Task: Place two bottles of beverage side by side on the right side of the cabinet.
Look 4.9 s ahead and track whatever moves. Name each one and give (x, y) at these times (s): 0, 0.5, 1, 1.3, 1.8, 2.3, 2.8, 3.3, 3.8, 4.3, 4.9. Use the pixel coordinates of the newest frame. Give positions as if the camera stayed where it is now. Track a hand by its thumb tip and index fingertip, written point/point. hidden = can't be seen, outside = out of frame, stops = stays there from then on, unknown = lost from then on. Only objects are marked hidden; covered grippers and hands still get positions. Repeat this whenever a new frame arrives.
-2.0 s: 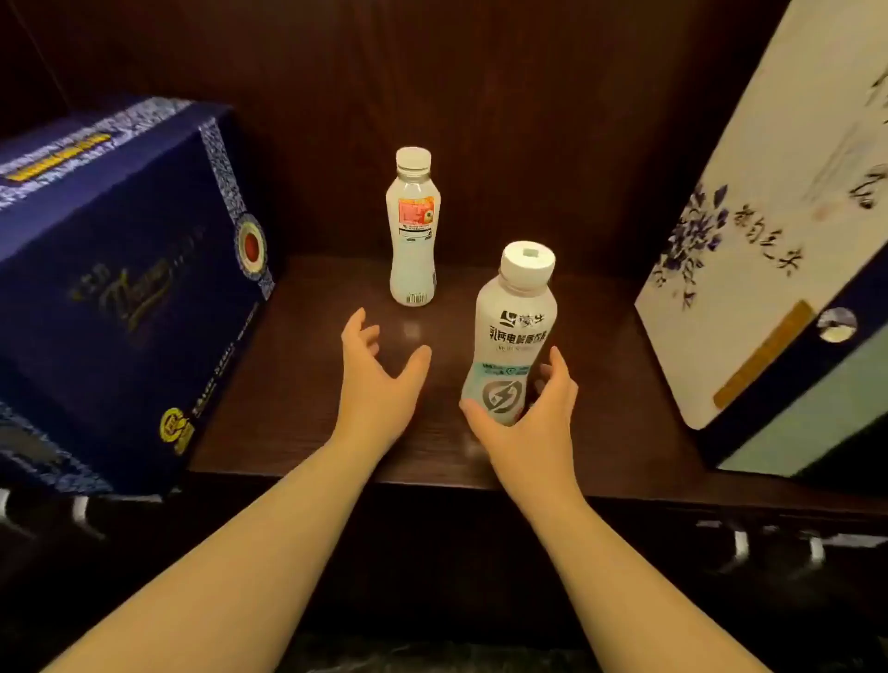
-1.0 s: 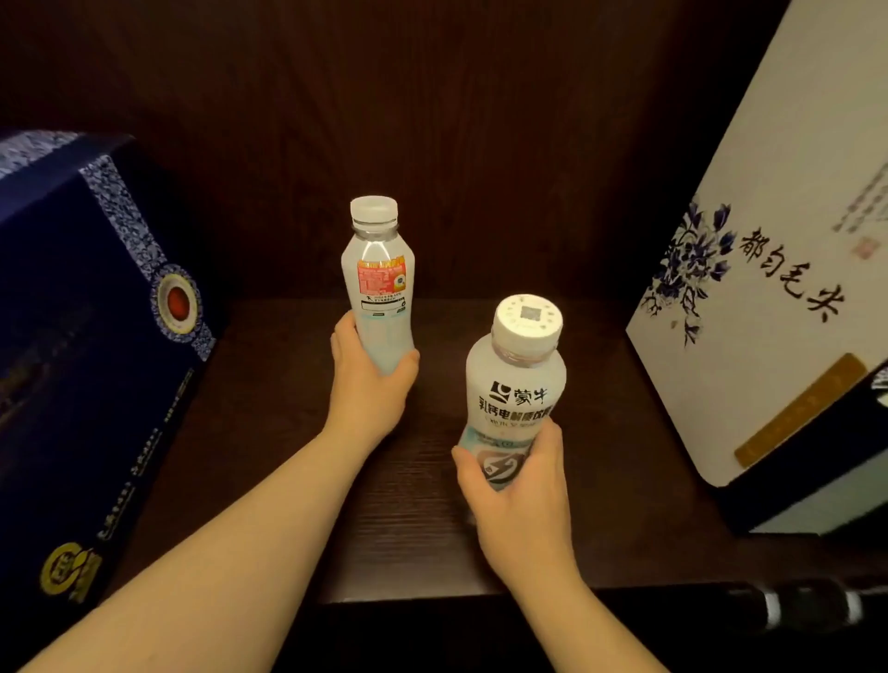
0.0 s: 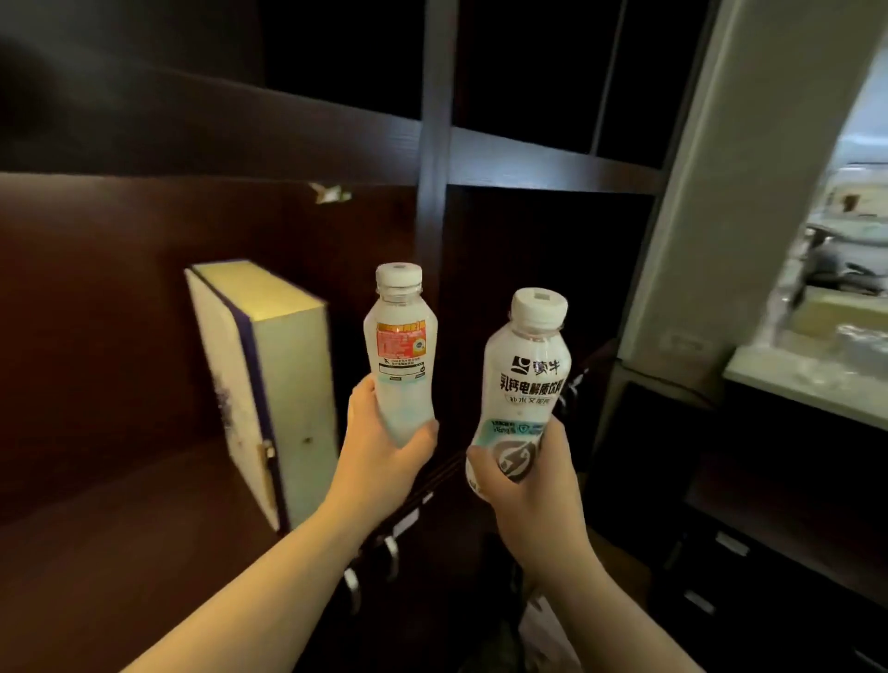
white drink bottle with orange back label: (401, 361) (580, 309) (548, 306) (536, 319) (520, 335) stops
white drink bottle with teal label: (522, 393) (693, 331) (613, 315) (583, 323) (554, 336) (538, 341) stops
left hand: (435, 424)/(397, 375) (598, 355)/(564, 320) (559, 340)/(535, 316) (544, 349)/(519, 327) (528, 359)/(504, 347) (522, 358)/(499, 348) (525, 356)/(500, 349) (527, 362)/(497, 355) stops
right hand: (469, 453)/(498, 414) (654, 372)/(681, 343) (594, 344)/(608, 324) (566, 347)/(578, 331) (545, 360)/(553, 343) (536, 365)/(536, 352) stops

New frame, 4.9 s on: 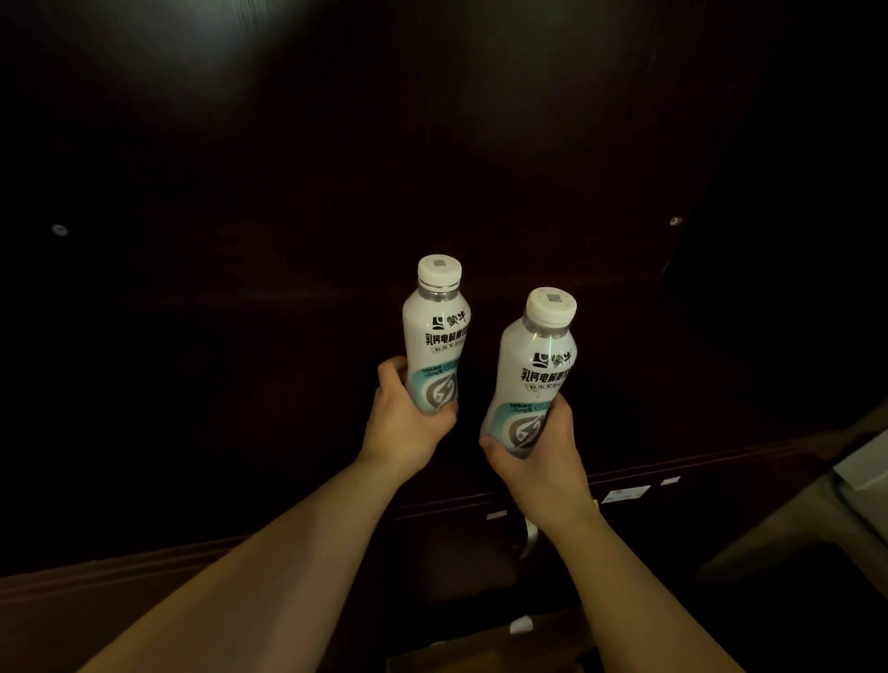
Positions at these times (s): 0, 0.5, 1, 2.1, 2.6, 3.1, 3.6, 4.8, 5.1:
white drink bottle with orange back label: (436, 337) (437, 340) (444, 365) (454, 395) stops
left hand: (457, 402)/(406, 359) (459, 414)/(421, 365) (467, 448)/(432, 390) (448, 477)/(437, 413) (447, 474)/(434, 411) (450, 475)/(437, 409) (450, 480)/(431, 403) (435, 480)/(402, 403) (202, 515)/(213, 409)
right hand: (481, 442)/(531, 387) (482, 447)/(529, 387) (489, 448)/(521, 392) (530, 443)/(524, 395) (532, 449)/(528, 396) (524, 461)/(520, 393) (519, 460)/(531, 391) (543, 474)/(580, 404) (422, 525)/(467, 465)

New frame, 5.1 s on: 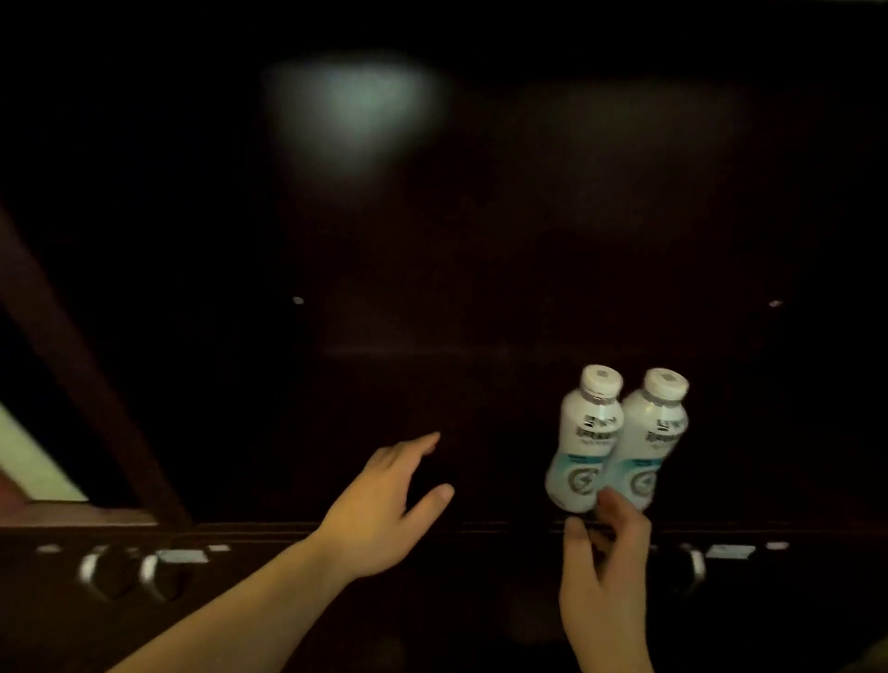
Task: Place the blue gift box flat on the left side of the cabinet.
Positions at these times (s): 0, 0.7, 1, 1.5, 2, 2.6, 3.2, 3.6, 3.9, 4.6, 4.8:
left hand: (448, 485)/(436, 426) outside outside outside outside outside outside outside outside outside outside
right hand: (566, 525)/(599, 487) outside outside outside outside outside outside outside outside outside outside

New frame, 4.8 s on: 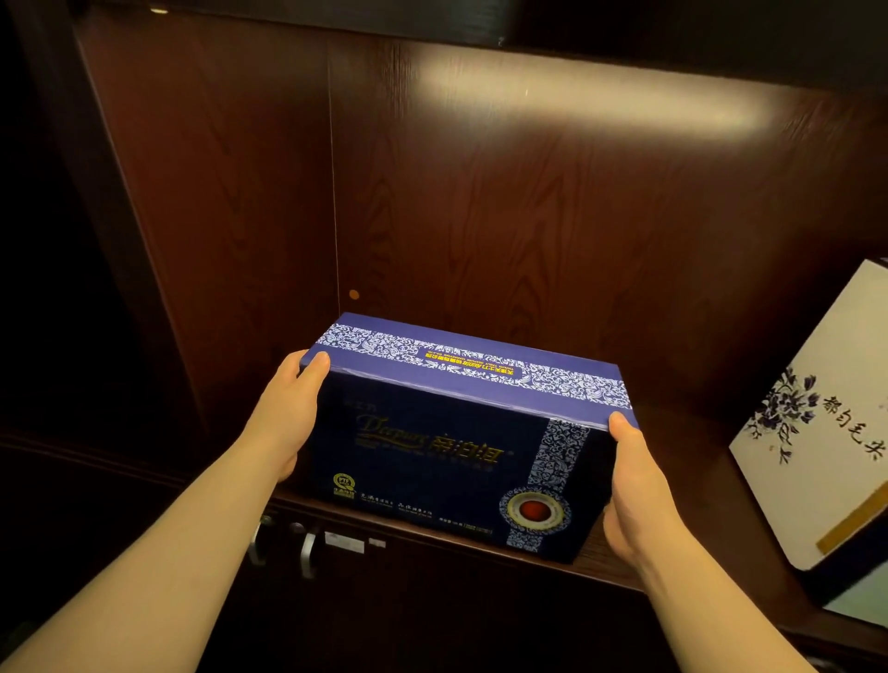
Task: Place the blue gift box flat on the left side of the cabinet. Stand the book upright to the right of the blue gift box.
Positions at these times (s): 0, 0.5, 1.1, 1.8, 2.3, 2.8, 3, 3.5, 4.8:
blue gift box: (455, 438) (457, 439) (458, 439) (460, 442) (462, 441) (461, 441) (462, 440) (460, 441) (431, 437)
left hand: (320, 351)/(329, 349) (319, 355)/(327, 353) (322, 353)/(330, 351) (297, 408)/(313, 400) (302, 458)/(307, 450) (304, 455)/(308, 448) (302, 449)/(307, 448) (304, 392)/(323, 385) (839, 265)/(802, 258)
right hand: (609, 415)/(590, 408) (608, 413)/(591, 408) (611, 415)/(594, 410) (613, 478)/(584, 476) (604, 500)/(587, 501) (621, 507)/(604, 501) (601, 494)/(585, 493) (620, 469)/(591, 467) outside

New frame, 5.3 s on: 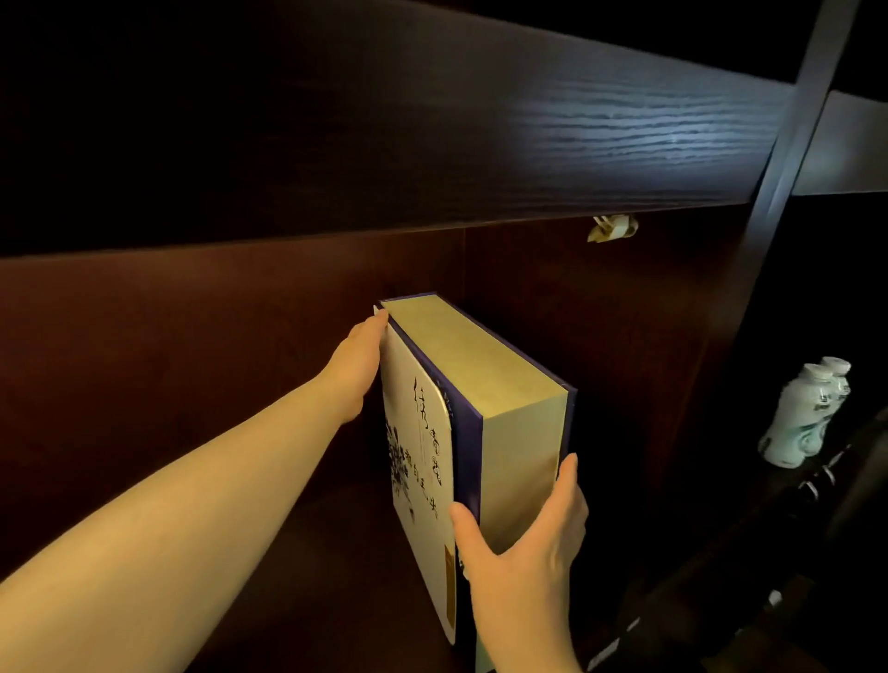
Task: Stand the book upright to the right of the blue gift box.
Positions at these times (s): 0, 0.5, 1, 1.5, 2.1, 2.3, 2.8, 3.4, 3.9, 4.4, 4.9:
white and blue book-shaped box with floral cover: (465, 465) (441, 485) (402, 517) (380, 525) (377, 556) (377, 563) (365, 580) (389, 542) (387, 537) (379, 547) (378, 556)
left hand: (380, 309)/(371, 322) (322, 342)/(311, 350) (214, 510)/(133, 481) (130, 596)/(90, 443) outside/(66, 525) outside/(61, 529) outside/(64, 496) outside outside outside outside
right hand: (442, 508)/(574, 449) (483, 508)/(573, 420) (462, 497)/(469, 452) (439, 514)/(452, 470) (446, 541)/(464, 509) (452, 542)/(463, 512) (457, 540)/(459, 521) (494, 515)/(454, 517) (473, 529)/(439, 527) (473, 540)/(438, 531) (482, 550)/(450, 529)

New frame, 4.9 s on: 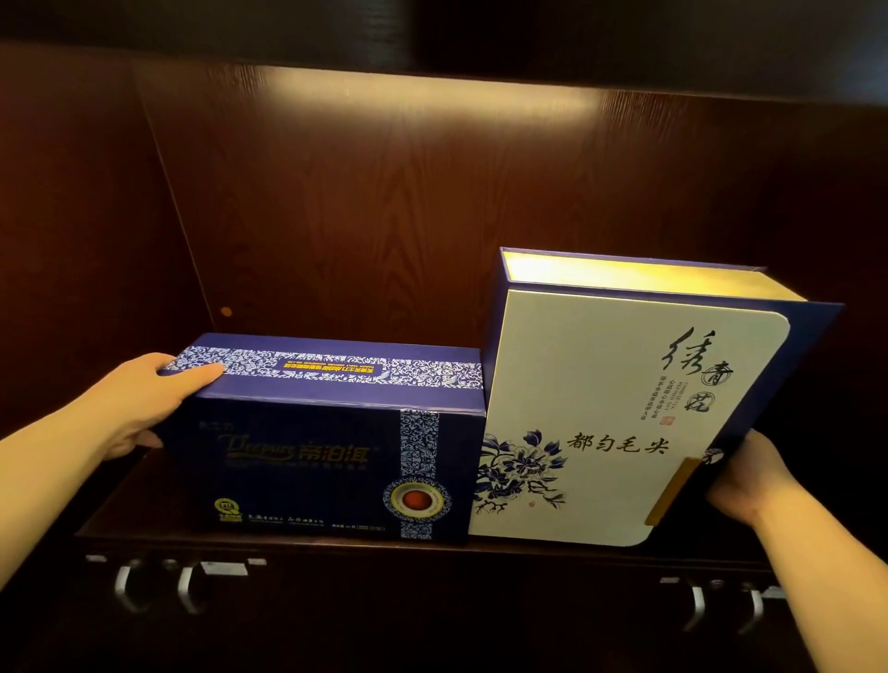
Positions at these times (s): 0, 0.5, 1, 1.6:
left hand: (225, 360)/(198, 367) (223, 361)/(194, 369) (252, 367)/(217, 346) (381, 432)/(362, 392)
right hand: (720, 428)/(689, 408) (718, 426)/(684, 407) (772, 412)/(750, 391) (617, 358)/(646, 292)

